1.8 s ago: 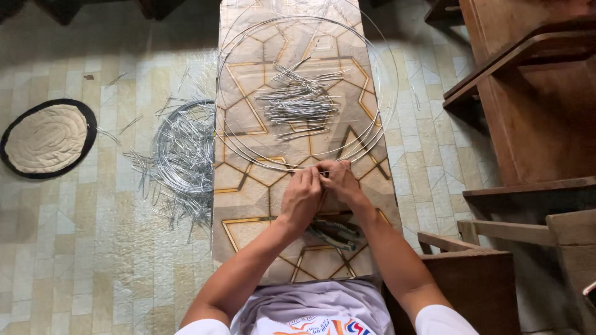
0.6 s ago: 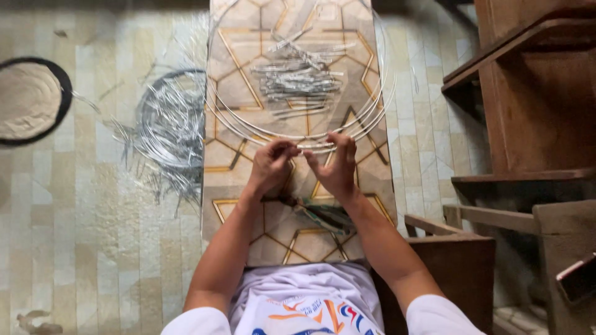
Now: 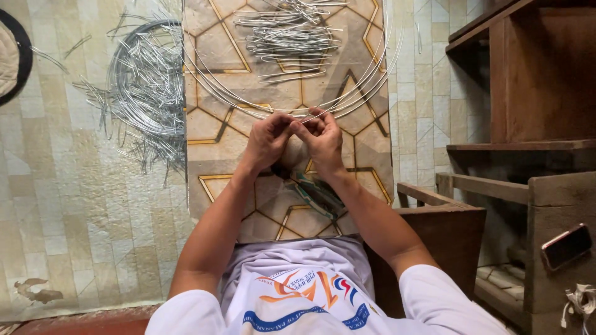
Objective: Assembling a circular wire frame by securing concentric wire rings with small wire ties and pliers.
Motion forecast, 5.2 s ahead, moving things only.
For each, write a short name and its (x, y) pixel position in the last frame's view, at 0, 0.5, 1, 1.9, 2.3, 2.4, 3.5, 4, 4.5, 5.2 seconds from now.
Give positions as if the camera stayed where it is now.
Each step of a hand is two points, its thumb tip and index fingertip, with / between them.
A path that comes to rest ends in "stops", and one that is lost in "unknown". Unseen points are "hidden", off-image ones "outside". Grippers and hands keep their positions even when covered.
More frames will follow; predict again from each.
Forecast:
large silver wire rings: (296, 114) (295, 116) (295, 116) (289, 120) (289, 119) (290, 121) (290, 119) (290, 117) (291, 116) (331, 112)
left hand: (297, 126)/(298, 123) (299, 129)/(298, 127) (298, 132)/(297, 130) (362, 86)/(351, 91) (357, 94)/(353, 94) (353, 98)/(353, 96) (363, 86)/(359, 93) (361, 95)/(357, 92) (362, 84)/(360, 85) (327, 101)/(328, 100)
right hand: (293, 124)/(310, 110) (294, 120)/(306, 119) (298, 119)/(304, 121) (308, 134)/(311, 141) (305, 135)/(308, 138) (303, 133)/(307, 136) (298, 136)/(304, 133) (294, 137)/(301, 130) (293, 137)/(301, 129) (352, 101)/(362, 89)

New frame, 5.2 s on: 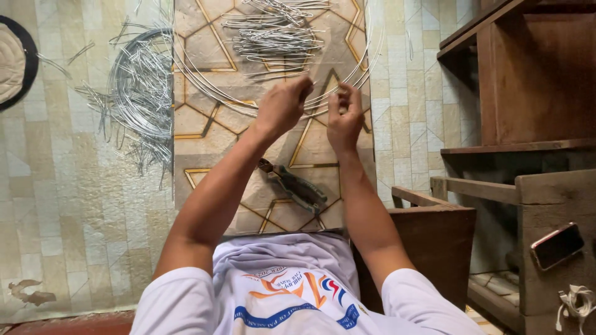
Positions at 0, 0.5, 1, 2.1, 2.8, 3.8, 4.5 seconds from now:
large silver wire rings: (312, 105) (284, 107) (279, 108) (275, 106) (274, 105) (276, 103) (279, 100)
green-handled cutting pliers: (293, 183) (293, 183) (293, 183) (321, 157) (309, 149) (312, 143) (314, 143)
left hand: (307, 93)/(308, 93) (283, 118)/(284, 119) (280, 121)/(283, 124) (279, 123)/(281, 121) (279, 123)/(279, 124) (282, 125)/(286, 124) (284, 128)/(286, 126)
right hand: (333, 95)/(342, 83) (288, 115)/(288, 110) (290, 117)/(289, 115) (336, 162)/(331, 167) (320, 151)/(316, 159) (296, 145)/(315, 156) (303, 134)/(313, 156)

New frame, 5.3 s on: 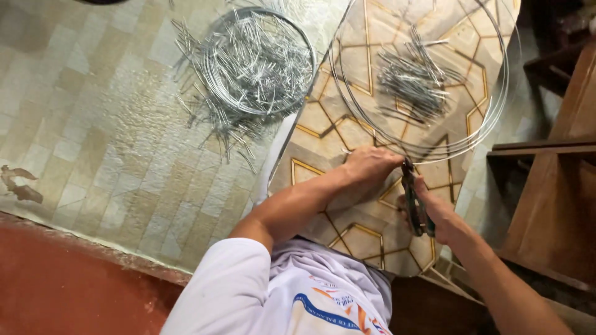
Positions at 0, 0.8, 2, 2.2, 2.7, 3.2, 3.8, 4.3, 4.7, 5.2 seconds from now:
large silver wire rings: (410, 153) (403, 145) (400, 137) (401, 135) (398, 135) (398, 136) (397, 129) (397, 129) (397, 133) (401, 161)
green-handled cutting pliers: (414, 198) (408, 196) (401, 194) (398, 194) (396, 191) (395, 189) (412, 200) (359, 216) (364, 224) (364, 224)
left hand: (386, 165)/(401, 163) (389, 168)/(395, 169) (395, 170)/(393, 170) (396, 171)/(393, 171) (394, 171)/(390, 171) (395, 168)/(393, 170) (377, 163)/(379, 161) (385, 160)/(394, 156) (385, 163)/(397, 158) (415, 139)/(417, 139)
right hand: (418, 178)/(399, 203) (395, 195)/(398, 209) (384, 195)/(394, 214) (386, 196)/(395, 215) (386, 196)/(393, 215) (386, 196)/(393, 214) (413, 212)/(419, 207) (367, 222)/(376, 204) (407, 150)/(427, 135) (406, 159)/(414, 164)

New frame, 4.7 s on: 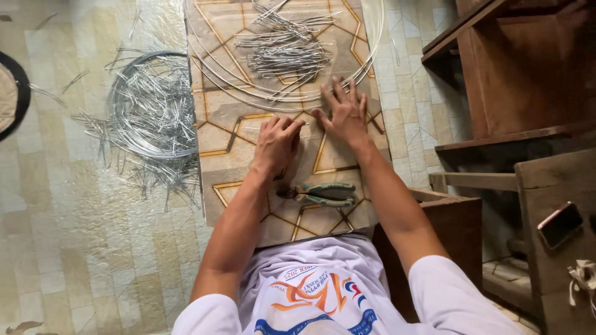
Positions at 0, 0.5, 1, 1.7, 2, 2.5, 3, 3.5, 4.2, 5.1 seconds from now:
large silver wire rings: (289, 102) (309, 124) (312, 124) (304, 125) (303, 126) (304, 127) (310, 127) (314, 128) (294, 147) (290, 143)
short wire tie: hidden hidden hidden hidden (304, 99) (299, 128) (300, 125) (275, 116) hidden hidden
left hand: (298, 134)/(303, 123) (308, 98)/(311, 96) (302, 100)/(298, 94) (297, 99)/(296, 89) (309, 111)/(289, 110) (297, 132)/(292, 126) (304, 130)/(286, 129) (268, 130)/(261, 126) (196, 103)/(200, 87) (204, 99)/(202, 83)
right hand: (310, 110)/(322, 86) (316, 118)/(328, 118) (320, 118)/(330, 119) (316, 119)/(330, 118) (312, 124)/(329, 123) (317, 119)/(326, 119) (385, 51)/(401, 50) (380, 91)/(384, 89) (336, 174)/(332, 179) (346, 130)/(351, 113)

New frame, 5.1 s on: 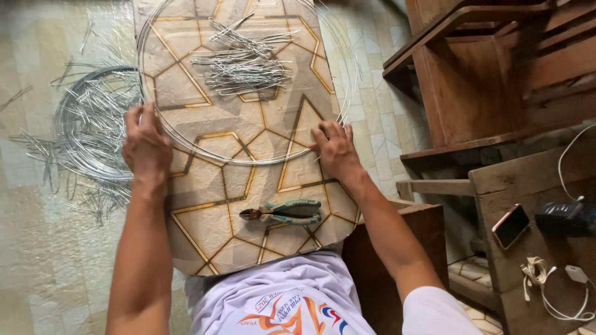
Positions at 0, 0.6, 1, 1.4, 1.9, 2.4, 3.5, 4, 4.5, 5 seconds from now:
short wire tie: hidden hidden hidden hidden hidden (226, 118) (239, 136) (244, 137) (239, 136) (236, 136)
left hand: (156, 121)/(154, 104) (213, 149)/(210, 143) (208, 149)/(207, 144) (210, 151)/(211, 144) (212, 154)/(212, 144) (225, 128)/(232, 129) (244, 136)/(241, 130) (250, 140)/(251, 132) (243, 137)/(246, 129) (239, 137)/(245, 132)
right hand: (309, 146)/(312, 129) (284, 159)/(296, 154) (285, 158)/(296, 155) (285, 158)/(297, 155) (287, 153)/(297, 152) (286, 152)/(292, 146) (250, 139)/(253, 135) (253, 134)/(256, 130) (244, 131)/(250, 128) (247, 140)/(256, 127)

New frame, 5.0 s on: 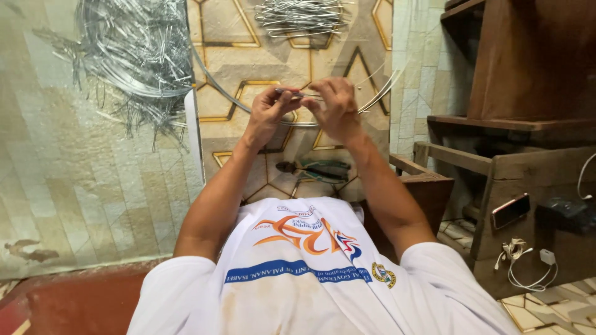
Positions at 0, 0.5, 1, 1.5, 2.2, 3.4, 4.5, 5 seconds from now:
large silver wire rings: (296, 123) (304, 120) (305, 117) (320, 126) (299, 129) (305, 136) stops
short wire tie: (287, 91) (278, 88) (270, 79) (249, 55) (242, 66) (274, 114) (271, 104) (268, 101)
left hand: (290, 93)/(297, 89) (280, 84)/(286, 83) (268, 76)/(275, 75) (245, 51)/(253, 50) (237, 61)/(244, 63) (267, 108)/(278, 106) (261, 100)/(273, 100) (259, 95)/(271, 95)
right hand: (301, 103)/(311, 88) (363, 93)/(379, 58) (410, 27)/(412, 27) (400, 94)/(399, 92) (336, 156)/(334, 152) (322, 157)/(326, 144) (315, 148)/(315, 133) (318, 131)/(323, 126)

